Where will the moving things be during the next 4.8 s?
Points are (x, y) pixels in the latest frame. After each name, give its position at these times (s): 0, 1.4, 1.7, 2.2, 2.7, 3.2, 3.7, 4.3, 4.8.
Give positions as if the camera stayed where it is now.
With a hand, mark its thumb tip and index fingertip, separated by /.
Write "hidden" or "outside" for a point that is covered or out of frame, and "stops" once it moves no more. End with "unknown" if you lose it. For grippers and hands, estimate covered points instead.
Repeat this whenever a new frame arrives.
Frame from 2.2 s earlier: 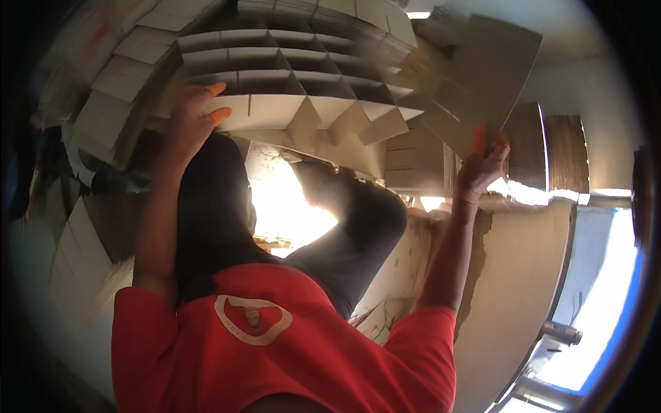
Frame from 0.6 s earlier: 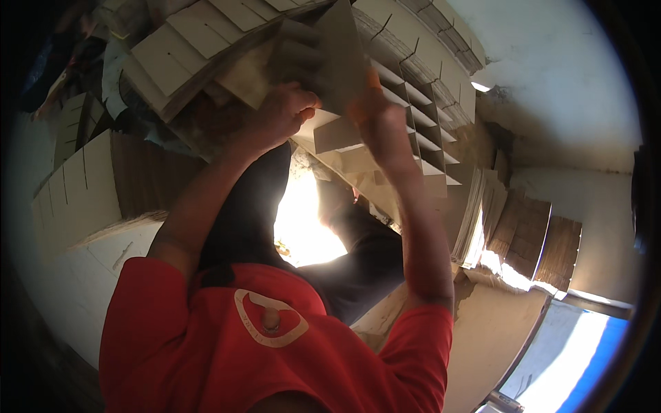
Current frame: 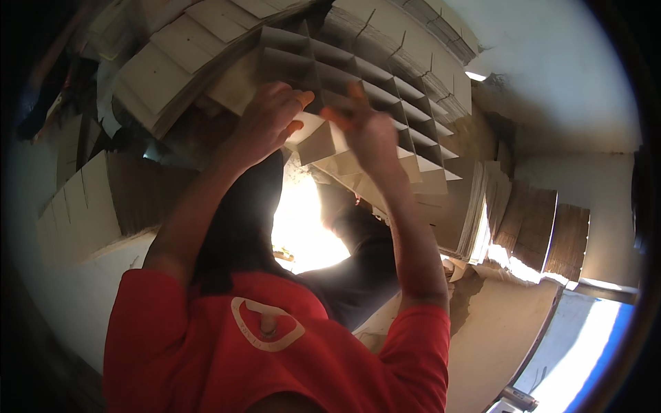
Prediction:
cardboard divider grid: (346, 108) (216, 12) (201, 28) (235, 15) (254, 14) stops
short slotted cardboard sheet: hidden (441, 200) (442, 201) (454, 193) (523, 151) (491, 144) (489, 146) (489, 139) (481, 137)
long slotted cardboard sheet: hidden (400, 38) (400, 38) (400, 38) (395, 35) (383, 36) (377, 43) (360, 70) (345, 122)
left hand: (297, 124)/(310, 100) (227, 3)/outside (209, 40)/(212, 37) (247, 37)/(241, 19) (423, 70)/(425, 52) (422, 70)/(423, 68) (421, 69)/(428, 70) (415, 116)/(418, 111) (424, 143)/(435, 118)
right hand: (335, 118)/(357, 87) (452, 219)/(468, 214) (456, 218)/(472, 213) (473, 208)/(473, 221) (499, 174)/(498, 177) (481, 169)/(477, 169) (476, 167)/(473, 166) (466, 163)/(466, 159) (452, 164)/(449, 166)

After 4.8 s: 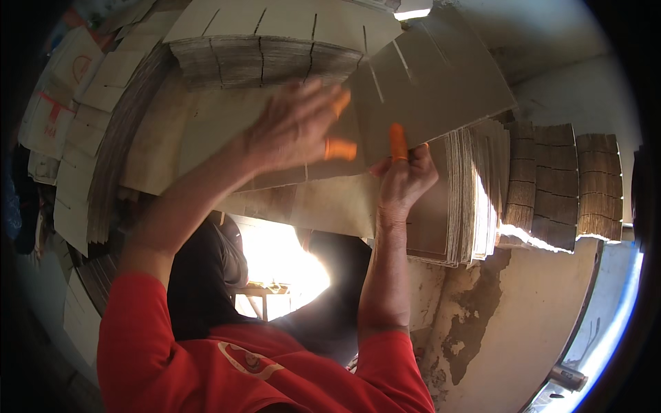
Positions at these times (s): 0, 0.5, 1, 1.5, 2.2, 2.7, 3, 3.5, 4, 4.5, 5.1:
short slotted cardboard sheet: (429, 88) (424, 83) (422, 82) (414, 81) (408, 91) (401, 86) (401, 85) (405, 82) (400, 91) (395, 87) (391, 84)
long slotted cardboard sheet: (268, 139) (279, 139) (276, 141) (277, 152) (293, 186) stops
long slotted cardboard sheet: (284, 21) (280, 21) (273, 30) (263, 56) (273, 145) (276, 137) (277, 136) (276, 137) (229, 154) (287, 176) (287, 175)
long slotted cardboard sheet: hidden hidden hidden hidden (281, 21) (273, 25) (274, 24) (271, 31) (251, 83) (284, 127) (282, 127)
left hand: (339, 135)/(340, 95) (315, 44)/(319, 38) (317, 47)/(322, 44) (315, 92)/(333, 76) (344, 114)/(353, 81) (319, 44)/(326, 43) (319, 44)/(332, 41) (324, 66)/(334, 61) (331, 137)/(340, 124) (323, 46)/(331, 24) (321, 40)/(335, 26)
right hand: (397, 145)/(391, 151) (389, 130)/(387, 153) (388, 133)/(388, 158) (381, 131)/(384, 150) (395, 138)/(392, 152) (383, 135)/(383, 154) (382, 133)/(383, 156) (385, 131)/(384, 152) (391, 140)/(394, 152) (384, 137)/(392, 159) (381, 134)/(392, 159)

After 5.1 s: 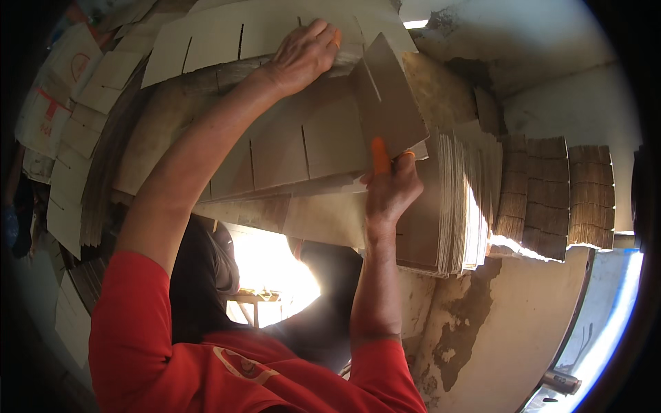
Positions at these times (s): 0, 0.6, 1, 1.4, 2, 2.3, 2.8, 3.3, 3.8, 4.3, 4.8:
short slotted cardboard sheet: (387, 98) (389, 95) (351, 162) (337, 243) stops
long slotted cardboard sheet: (289, 193) (271, 205) (258, 214) (252, 203) (252, 203) (252, 203) (248, 201) (241, 201) (240, 197) (239, 204) (239, 204)
long slotted cardboard sheet: (284, 187) (266, 189) (254, 191) (248, 177) stops
long slotted cardboard sheet: (281, 139) (175, 182) (240, 178) (233, 169) (233, 169) (231, 161) (190, 164) stops
long slotted cardboard sheet: (271, 39) (247, 106) (264, 126) (245, 118) (248, 104) (232, 116) (188, 123) (188, 123) (188, 123) (212, 112) (209, 114)
short slotted cardboard sheet: (418, 217) (418, 217) (418, 217) (418, 217) (416, 192) (458, 180) (334, 153) (295, 159) (267, 150) (258, 154) (272, 163)
left hand: (321, 51)/(335, 38) (327, 147)/(346, 130) (266, 90)/(281, 63) (239, 131)/(228, 81) (198, 114)/(206, 108) (207, 120)/(212, 101) (242, 187)/(239, 184) (245, 185)/(243, 185) (247, 186)/(248, 179) (230, 92)/(233, 75) (263, 177)/(258, 159)
right hand: (376, 147)/(386, 172) (376, 154)/(417, 116) (351, 98)/(346, 88) (435, 170)/(453, 155) (443, 212)/(453, 211) (500, 210)/(495, 203) (425, 156)/(447, 109) (371, 157)/(382, 116) (339, 179)/(336, 111) (336, 192)/(340, 128) (329, 191)/(319, 124)

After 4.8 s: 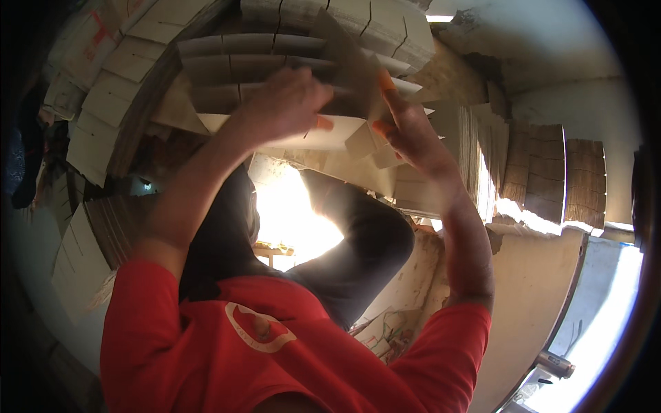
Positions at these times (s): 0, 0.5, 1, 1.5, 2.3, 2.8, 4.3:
long slotted cardboard sheet: (299, 132) (297, 128) (301, 131) (301, 131) (282, 136) (283, 133) (276, 131)
short slotted cardboard sheet: (356, 83) (346, 95) (353, 109) stops
short slotted cardboard sheet: (418, 191) (418, 191) (432, 162) (482, 138) (301, 75) (287, 96) (304, 156)
short slotted cardboard sheet: hidden hidden hidden hidden (402, 200) (402, 200) (324, 57)
left hand: (321, 110)/(318, 95) (308, 118)/(309, 111) (247, 124)/(244, 103) (247, 121)/(246, 107) (253, 120)/(252, 113) (255, 116)/(256, 108) (228, 122)/(232, 105)
right hand: (380, 125)/(379, 71) (376, 146)/(391, 107) (448, 171)/(462, 166) (494, 158)/(502, 162) (372, 86)/(381, 52) (309, 141)/(310, 80) (388, 81)/(413, 32)

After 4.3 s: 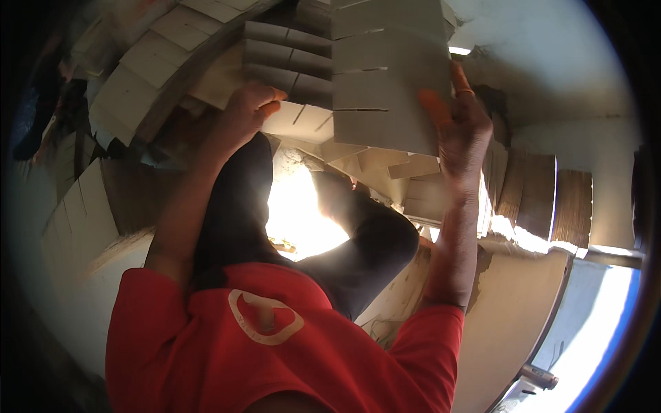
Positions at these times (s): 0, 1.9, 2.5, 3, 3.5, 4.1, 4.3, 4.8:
short slotted cardboard sheet: (413, 167) (413, 167) (413, 167) (416, 118) hidden hidden hidden hidden
long slotted cardboard sheet: (320, 126) (297, 113) (308, 123) (336, 122) hidden hidden hidden hidden
long slotted cardboard sheet: (315, 91) (315, 91) (315, 91) (335, 85) hidden hidden hidden hidden
long slotted cardboard sheet: (315, 65) (315, 65) (315, 65) (334, 60) hidden hidden hidden hidden
long slotted cardboard sheet: (315, 43) (315, 43) (315, 43) (336, 51) hidden hidden hidden hidden
short slotted cardboard sheet: (377, 163) (377, 163) (377, 163) (392, 111) hidden hidden hidden hidden
short slotted cardboard sheet: (341, 153) (341, 153) (341, 153) (355, 97) hidden hidden hidden hidden
short slotted cardboard sheet: (390, 72) (336, 144) (336, 144) hidden hidden hidden hidden hidden
short slotted cardboard sheet: (423, 201) (309, 63) (305, 89) (307, 91) hidden hidden hidden hidden
left hand: (276, 109)/(284, 95) (281, 106)/(282, 94) (284, 104)/(285, 91) (295, 96)/(315, 56) (298, 71)/(306, 58) (193, 18)/(197, 11) (195, 46)/(195, 37) (195, 47)/(189, 34)
right hand: (431, 101)/(455, 68) (335, 80)/(337, 44) (309, 126)/(305, 73) (384, 73)/(408, 65) (380, 96)/(383, 78) (455, 179)/(473, 175) (450, 190)/(466, 184) (459, 185)/(468, 192)

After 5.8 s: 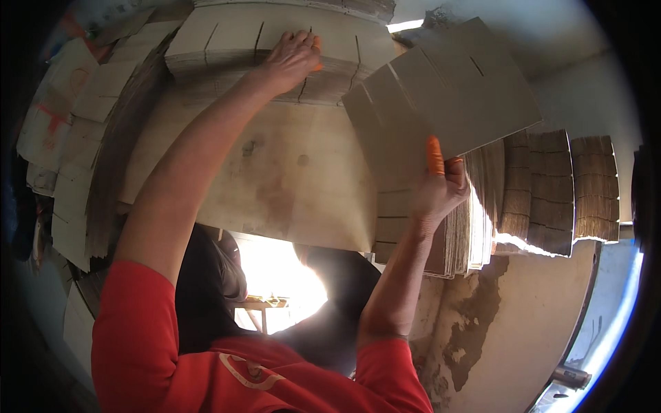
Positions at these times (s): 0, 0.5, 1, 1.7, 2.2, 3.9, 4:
short slotted cardboard sheet: (439, 103) (439, 115) (440, 111) (429, 102) (404, 100) (402, 116) (400, 115)
long slotted cardboard sheet: (281, 33) (281, 33) (270, 55) (257, 110) (272, 161) (293, 198) (293, 199)
long slotted cardboard sheet: hidden hidden hidden (279, 36) (279, 36) (264, 151) (273, 161)
left hand: (316, 59)/(313, 45) (306, 55)/(314, 52) (312, 78)/(324, 68) (314, 145)/(319, 138) (332, 82)/(332, 53) (334, 168)/(338, 140) (337, 134)/(336, 100)
right hand: (435, 143)/(433, 164) (415, 150)/(418, 148) (411, 152)/(412, 147) (394, 148)/(396, 142) (374, 161)/(373, 153) (386, 149)/(384, 159) (386, 149)/(384, 160)

